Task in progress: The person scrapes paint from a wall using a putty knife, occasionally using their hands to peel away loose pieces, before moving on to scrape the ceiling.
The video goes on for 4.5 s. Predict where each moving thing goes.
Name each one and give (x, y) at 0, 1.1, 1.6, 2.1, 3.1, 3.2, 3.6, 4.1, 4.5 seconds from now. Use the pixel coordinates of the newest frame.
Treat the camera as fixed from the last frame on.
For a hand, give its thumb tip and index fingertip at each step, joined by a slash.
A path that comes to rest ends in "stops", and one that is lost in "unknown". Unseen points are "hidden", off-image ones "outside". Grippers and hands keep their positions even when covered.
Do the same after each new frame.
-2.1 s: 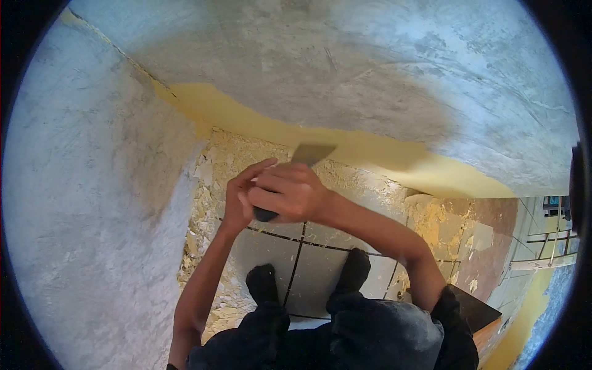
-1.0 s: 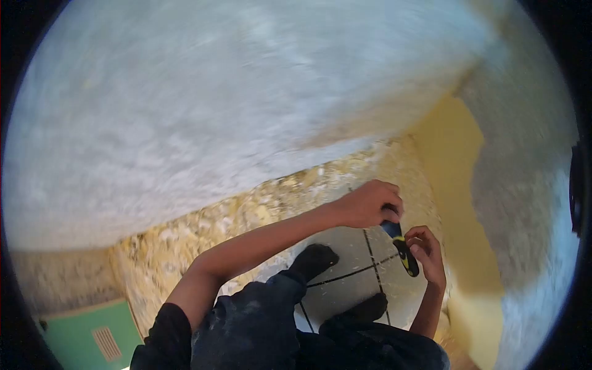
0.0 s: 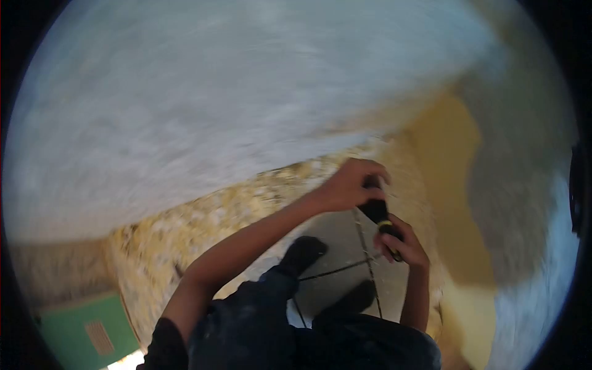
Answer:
putty knife with black and yellow handle: (381, 218) (464, 210) (468, 208) (472, 181) (480, 194) (477, 184) (476, 186) (472, 182) (479, 191)
left hand: (382, 197)/(386, 183) (463, 212)/(470, 188) (468, 212)/(478, 184) (479, 190)/(481, 154) (485, 195)/(493, 161) (484, 189)/(489, 154) (482, 187)/(487, 154) unknown
right hand: (382, 236)/(376, 220) (461, 221)/(461, 208) (461, 217)/(465, 204) (465, 194)/(470, 179) (473, 203)/(478, 190) (473, 196)/(476, 184) (469, 203)/(474, 191) (468, 197)/(473, 184) (470, 201)/(476, 188)

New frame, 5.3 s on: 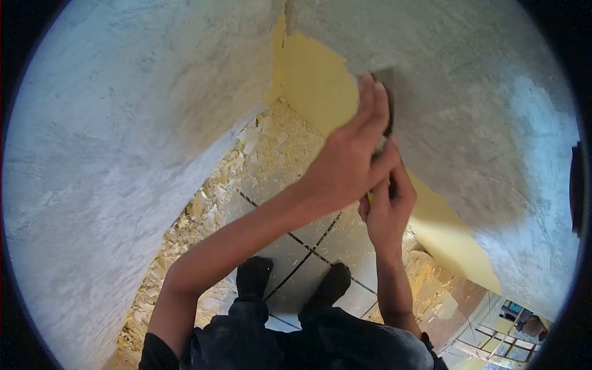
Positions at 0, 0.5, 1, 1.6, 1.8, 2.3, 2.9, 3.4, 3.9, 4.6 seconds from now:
putty knife with black and yellow handle: (381, 142) (366, 121) (368, 119) (359, 115) (376, 128) (382, 138) (375, 124) (370, 125) (362, 123) (362, 113)
left hand: (389, 133)/(372, 76) (380, 126)/(364, 70) (382, 126)/(363, 69) (377, 114)/(352, 59) (387, 124)/(368, 67) (397, 134)/(382, 76) (387, 124)/(369, 68) (381, 123)/(366, 67) (375, 120)/(357, 63) (373, 105)/(354, 51)
right hand: (377, 165)/(379, 138) (367, 154)/(371, 130) (372, 151)/(374, 126) (365, 140)/(367, 116) (376, 151)/(378, 128) (384, 148)/(382, 126) (372, 146)/(375, 124) (369, 149)/(370, 126) (363, 145)/(366, 121) (365, 134)/(368, 111)

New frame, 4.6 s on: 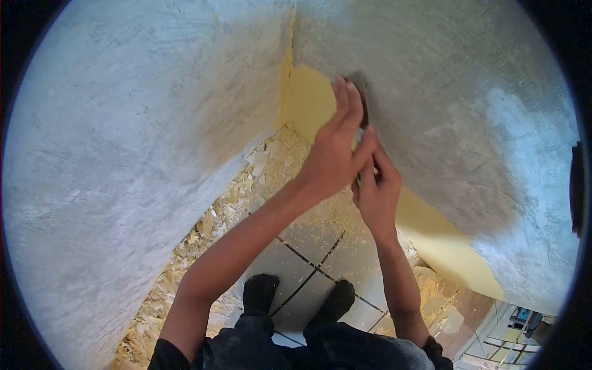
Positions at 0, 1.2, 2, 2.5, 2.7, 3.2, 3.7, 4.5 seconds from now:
putty knife with black and yellow handle: (359, 137) (351, 134) (349, 129) (272, 215) (227, 236) (211, 243) (232, 235) (247, 228)
left hand: (368, 129)/(350, 82) (362, 129)/(341, 79) (363, 121)/(341, 74) (241, 199)/(229, 166) (194, 227)/(182, 209) (178, 237)/(167, 221) (199, 225)/(188, 209) (217, 216)/(208, 198)
right hand: (362, 155)/(365, 134) (355, 153)/(357, 132) (351, 146)/(354, 125) (285, 219)/(282, 196) (241, 240)/(237, 219) (227, 248)/(221, 232) (244, 241)/(238, 223) (258, 236)/(251, 215)

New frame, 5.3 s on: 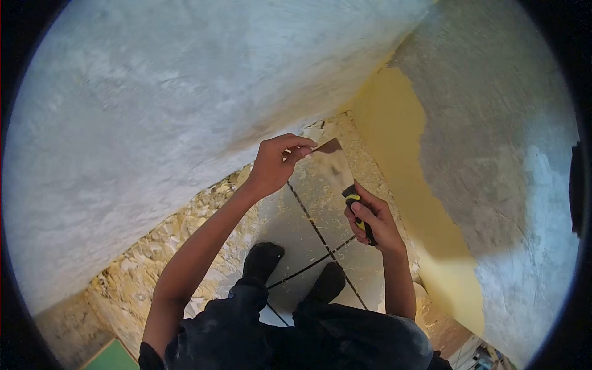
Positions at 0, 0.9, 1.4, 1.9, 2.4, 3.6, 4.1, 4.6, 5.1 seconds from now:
putty knife with black and yellow handle: (345, 183) (422, 193) (429, 191) (428, 189) (429, 176) (434, 172) stops
left hand: (309, 151)/(314, 144) (347, 164)/(352, 161) (351, 170)/(355, 166) (349, 170)/(355, 165) (388, 181)/(400, 166) (371, 181)/(382, 171) stops
right hand: (354, 204)/(351, 180) (419, 205)/(425, 186) (429, 202)/(433, 186) (429, 200)/(433, 184) (427, 188)/(432, 174) (432, 183)/(438, 168) stops

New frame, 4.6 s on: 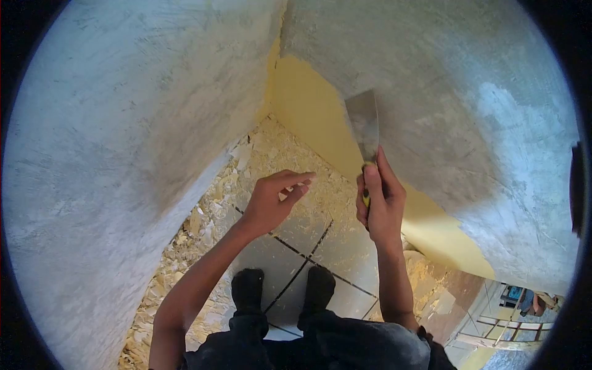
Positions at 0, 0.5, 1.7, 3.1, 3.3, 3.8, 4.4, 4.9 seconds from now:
putty knife with black and yellow handle: (368, 154) (368, 154) (368, 150) (355, 140) (357, 139) (352, 134) (356, 141) (352, 138)
right hand: (369, 166)/(371, 146) (369, 166)/(371, 146) (370, 165)/(372, 144) (361, 157)/(364, 138) (357, 157)/(360, 137) (353, 151)/(357, 132) (357, 161)/(361, 138) (353, 155)/(358, 135)

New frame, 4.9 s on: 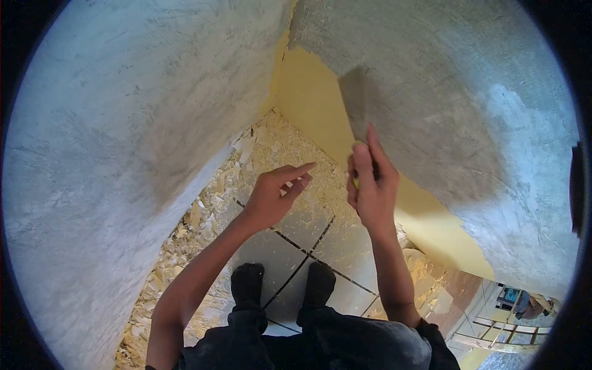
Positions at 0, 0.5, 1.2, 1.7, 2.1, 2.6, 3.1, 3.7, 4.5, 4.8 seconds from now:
putty knife with black and yellow handle: (360, 133) (358, 131) (369, 145) (369, 137) (365, 131) (368, 134) (368, 140) (367, 130) (361, 131) (361, 132)
left hand: (305, 183)/(314, 163) (303, 181)/(312, 162) (294, 176)/(301, 157) (294, 178)/(304, 159) (299, 182)/(307, 162) (298, 180)/(308, 162) (321, 162)/(330, 123) (353, 157)/(368, 107) (342, 146)/(359, 91) unknown

